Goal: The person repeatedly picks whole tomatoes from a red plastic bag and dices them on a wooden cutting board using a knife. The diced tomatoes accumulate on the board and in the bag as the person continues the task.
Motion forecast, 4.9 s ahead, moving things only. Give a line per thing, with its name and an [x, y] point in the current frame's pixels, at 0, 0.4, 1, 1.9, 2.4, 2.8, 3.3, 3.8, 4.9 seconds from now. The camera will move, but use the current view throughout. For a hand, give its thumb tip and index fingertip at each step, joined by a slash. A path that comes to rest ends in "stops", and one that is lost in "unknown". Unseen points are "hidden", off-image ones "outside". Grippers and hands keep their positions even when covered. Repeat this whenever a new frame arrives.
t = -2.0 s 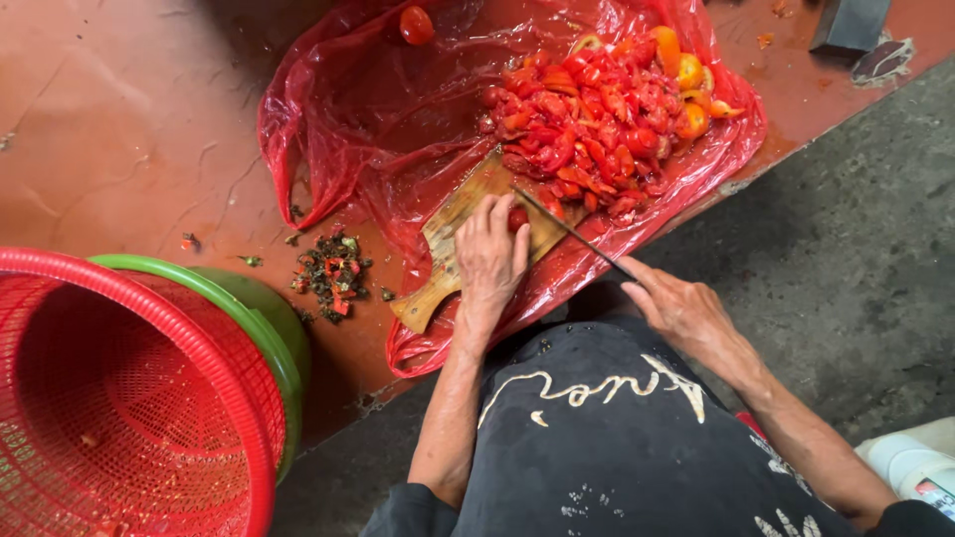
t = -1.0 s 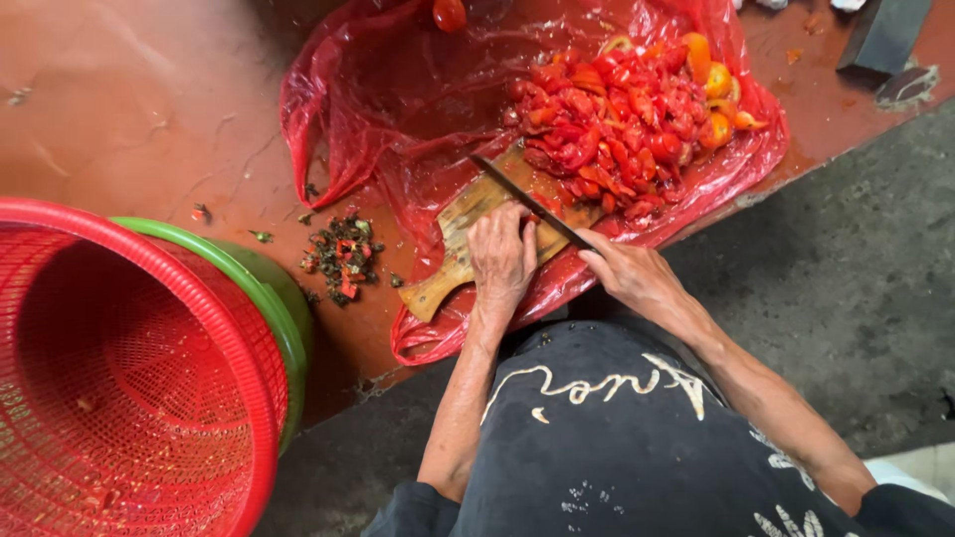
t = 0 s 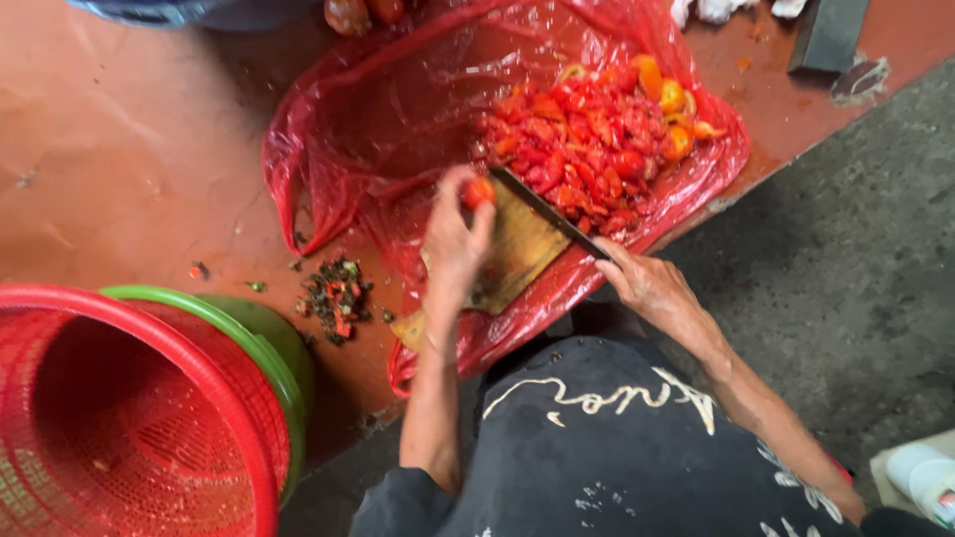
kitchen knife: [554, 218] [514, 226] [557, 270] [535, 261] [556, 261] [573, 265] [563, 251] [518, 227] [498, 227]
small red tomato: [476, 194] [500, 249] [496, 252] [495, 260] [496, 245] [511, 248] [495, 231] [491, 236] [475, 239]
left hand: [484, 203]/[467, 174] [508, 261]/[496, 242] [507, 260]/[498, 242] [508, 263]/[497, 248] [509, 243]/[499, 229] [518, 239]/[506, 232] [494, 236]/[481, 219] [498, 240]/[487, 221] [492, 239]/[480, 228]
right hand: [603, 267]/[599, 239] [563, 274]/[557, 243] [611, 316]/[603, 282] [586, 300]/[577, 269] [602, 308]/[594, 275] [618, 308]/[607, 280] [614, 303]/[606, 266] [568, 276]/[561, 244] [552, 275]/[546, 248]

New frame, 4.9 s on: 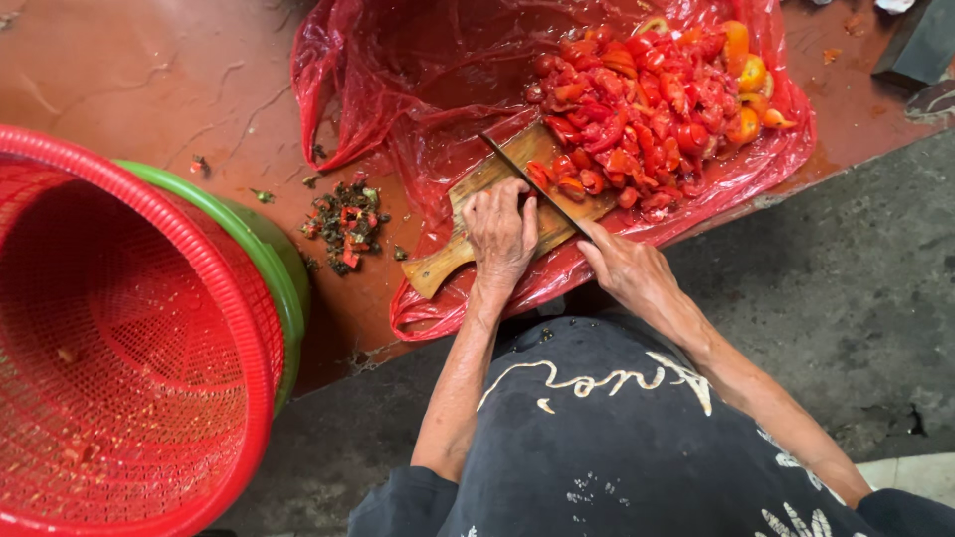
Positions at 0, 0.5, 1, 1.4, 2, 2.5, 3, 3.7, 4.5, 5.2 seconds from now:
kitchen knife: [540, 189] [554, 182] [576, 234] [574, 199] [573, 194] [575, 183] [559, 199] [551, 213] [569, 178] [568, 227]
orange-red tomato: hidden hidden hidden hidden hidden [512, 71] [466, 138] [454, 156] [537, 218] [528, 216]
left hand: [532, 200]/[523, 186] [528, 202]/[519, 180] [521, 199]/[514, 188] [493, 169]/[489, 159] outside [516, 72]/[506, 37] [447, 168]/[439, 128] [432, 199]/[411, 166] [538, 236]/[525, 200] [533, 231]/[518, 207]
right hand: [586, 250]/[585, 221] [599, 242]/[595, 211] [622, 287]/[616, 252] [621, 268]/[617, 235] [612, 255]/[612, 227] [612, 243]/[608, 215] [607, 258]/[600, 231] [602, 269]/[595, 240] [618, 241]/[615, 210] [617, 283]/[612, 249]

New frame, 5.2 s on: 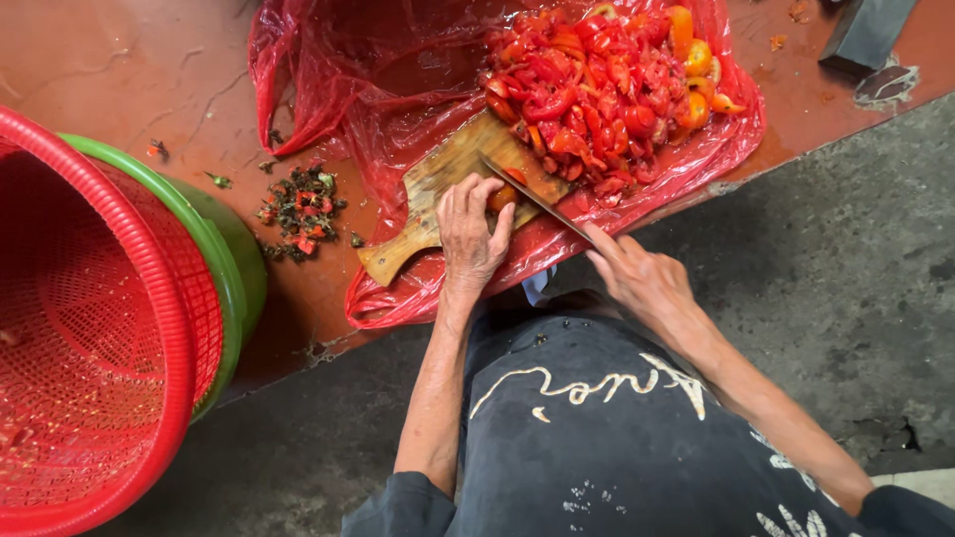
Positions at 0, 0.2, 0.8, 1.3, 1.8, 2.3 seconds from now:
kitchen knife: [543, 204] [576, 223] [518, 185] [559, 222] [557, 216] [566, 225]
right hand: [592, 261]/[587, 226] [626, 282]/[623, 242] [571, 246]/[568, 211] [617, 284]/[611, 246] [610, 270]/[604, 234] [623, 283]/[615, 247]

